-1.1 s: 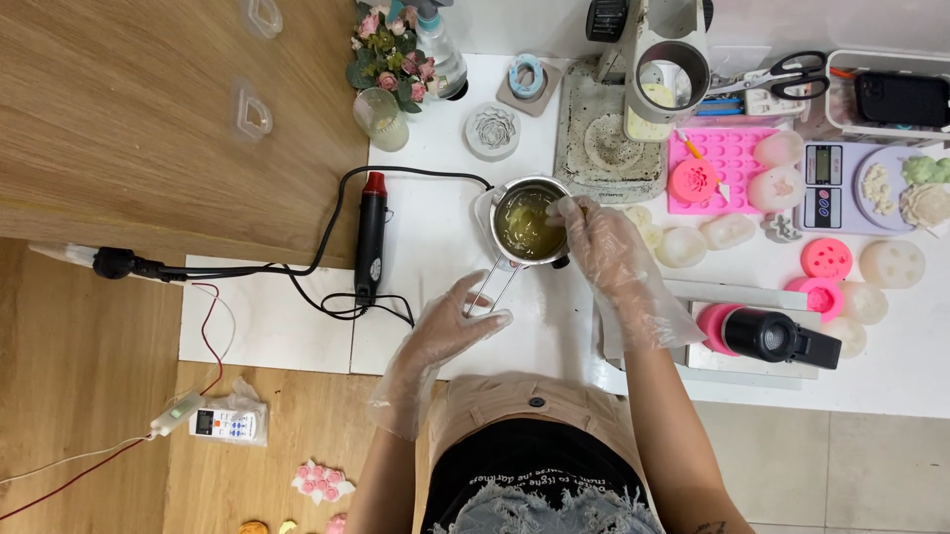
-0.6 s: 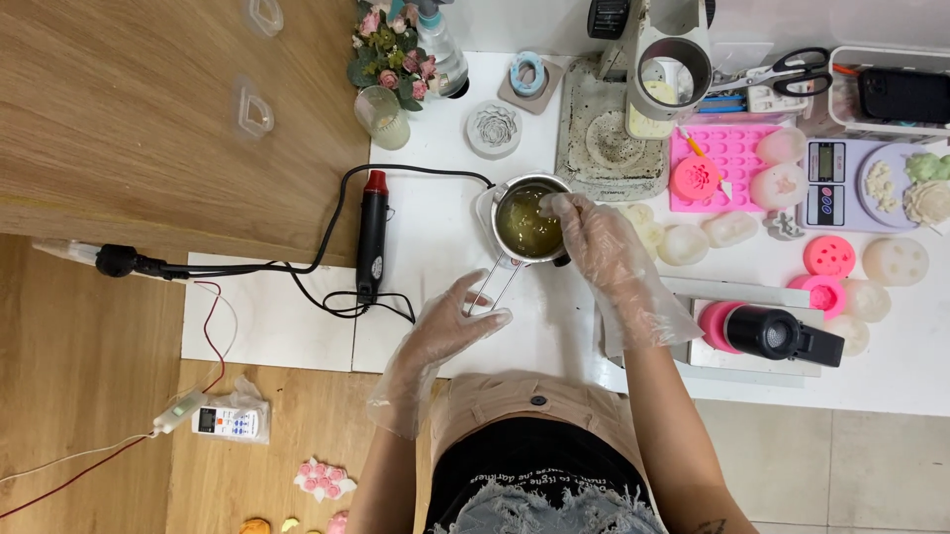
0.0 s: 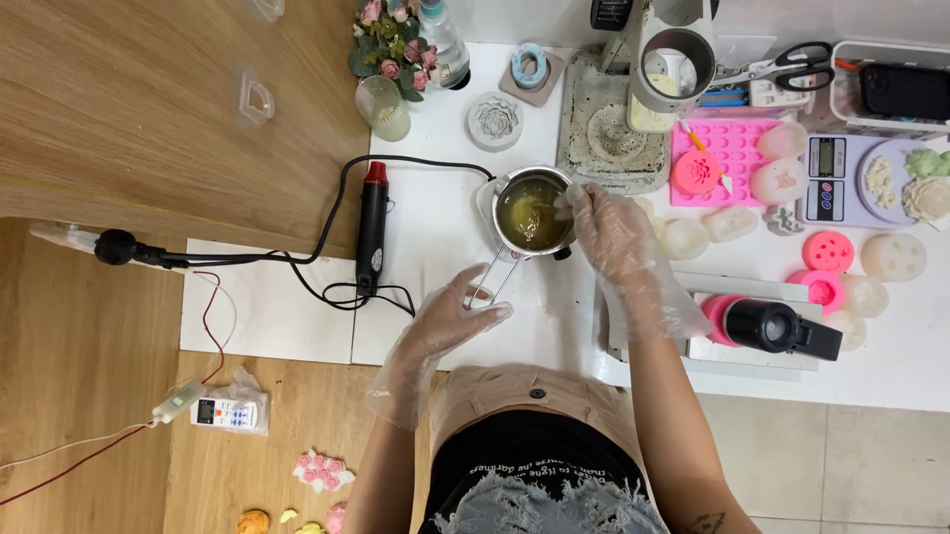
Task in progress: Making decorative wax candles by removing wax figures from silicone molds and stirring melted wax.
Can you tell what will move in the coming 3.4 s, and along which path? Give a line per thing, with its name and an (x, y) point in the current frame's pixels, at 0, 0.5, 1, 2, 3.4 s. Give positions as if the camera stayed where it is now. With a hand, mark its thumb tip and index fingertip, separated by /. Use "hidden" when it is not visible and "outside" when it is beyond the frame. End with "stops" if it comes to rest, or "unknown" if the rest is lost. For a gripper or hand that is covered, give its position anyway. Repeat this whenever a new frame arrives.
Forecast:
left hand: (510, 313)/(480, 267) (507, 316)/(477, 269) (501, 310)/(471, 265) (403, 228)/(503, 203) (515, 255)/(591, 255)
right hand: (572, 188)/(564, 206) (576, 190)/(568, 204) (574, 195)/(565, 209) (574, 209)/(563, 228) (595, 192)/(589, 198)

